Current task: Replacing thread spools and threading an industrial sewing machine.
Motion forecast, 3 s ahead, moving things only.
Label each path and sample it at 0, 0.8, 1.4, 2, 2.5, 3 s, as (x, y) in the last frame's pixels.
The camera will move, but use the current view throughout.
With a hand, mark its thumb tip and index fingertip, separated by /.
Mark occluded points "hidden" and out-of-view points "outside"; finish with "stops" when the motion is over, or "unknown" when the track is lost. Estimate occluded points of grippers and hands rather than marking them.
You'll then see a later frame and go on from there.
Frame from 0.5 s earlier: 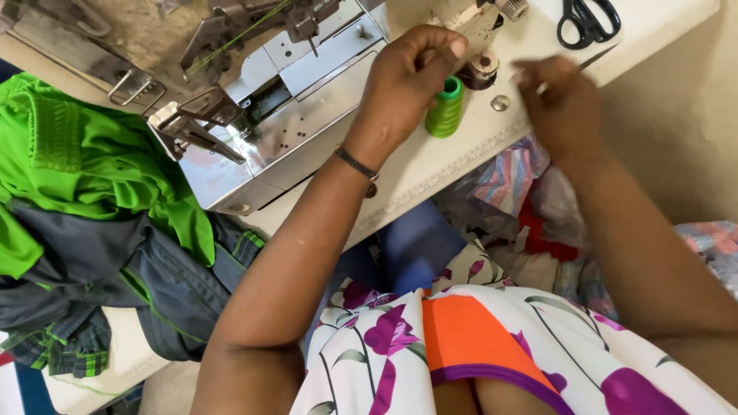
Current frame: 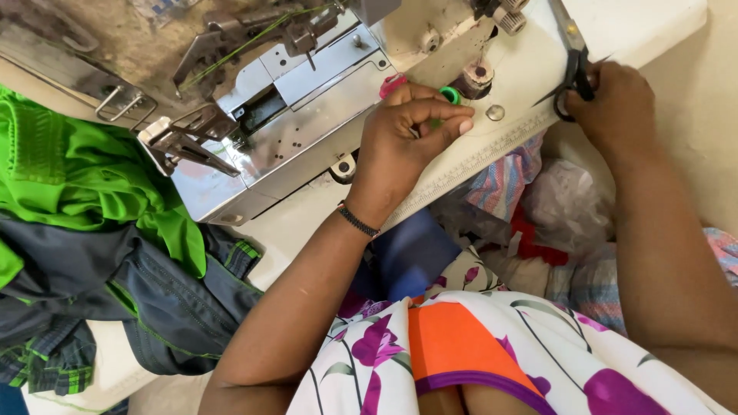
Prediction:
black-handled scissors: (573, 55) (480, 216) hidden hidden hidden (572, 21)
left hand: (468, 125)/(469, 110) (440, 102)/(456, 99) (496, 114)/(486, 122) (628, 32)/(622, 21) (564, 86)/(543, 95) (551, 87)/(533, 99)
right hand: (568, 97)/(585, 79) (493, 267)/(484, 268) (680, 99)/(689, 103) unknown

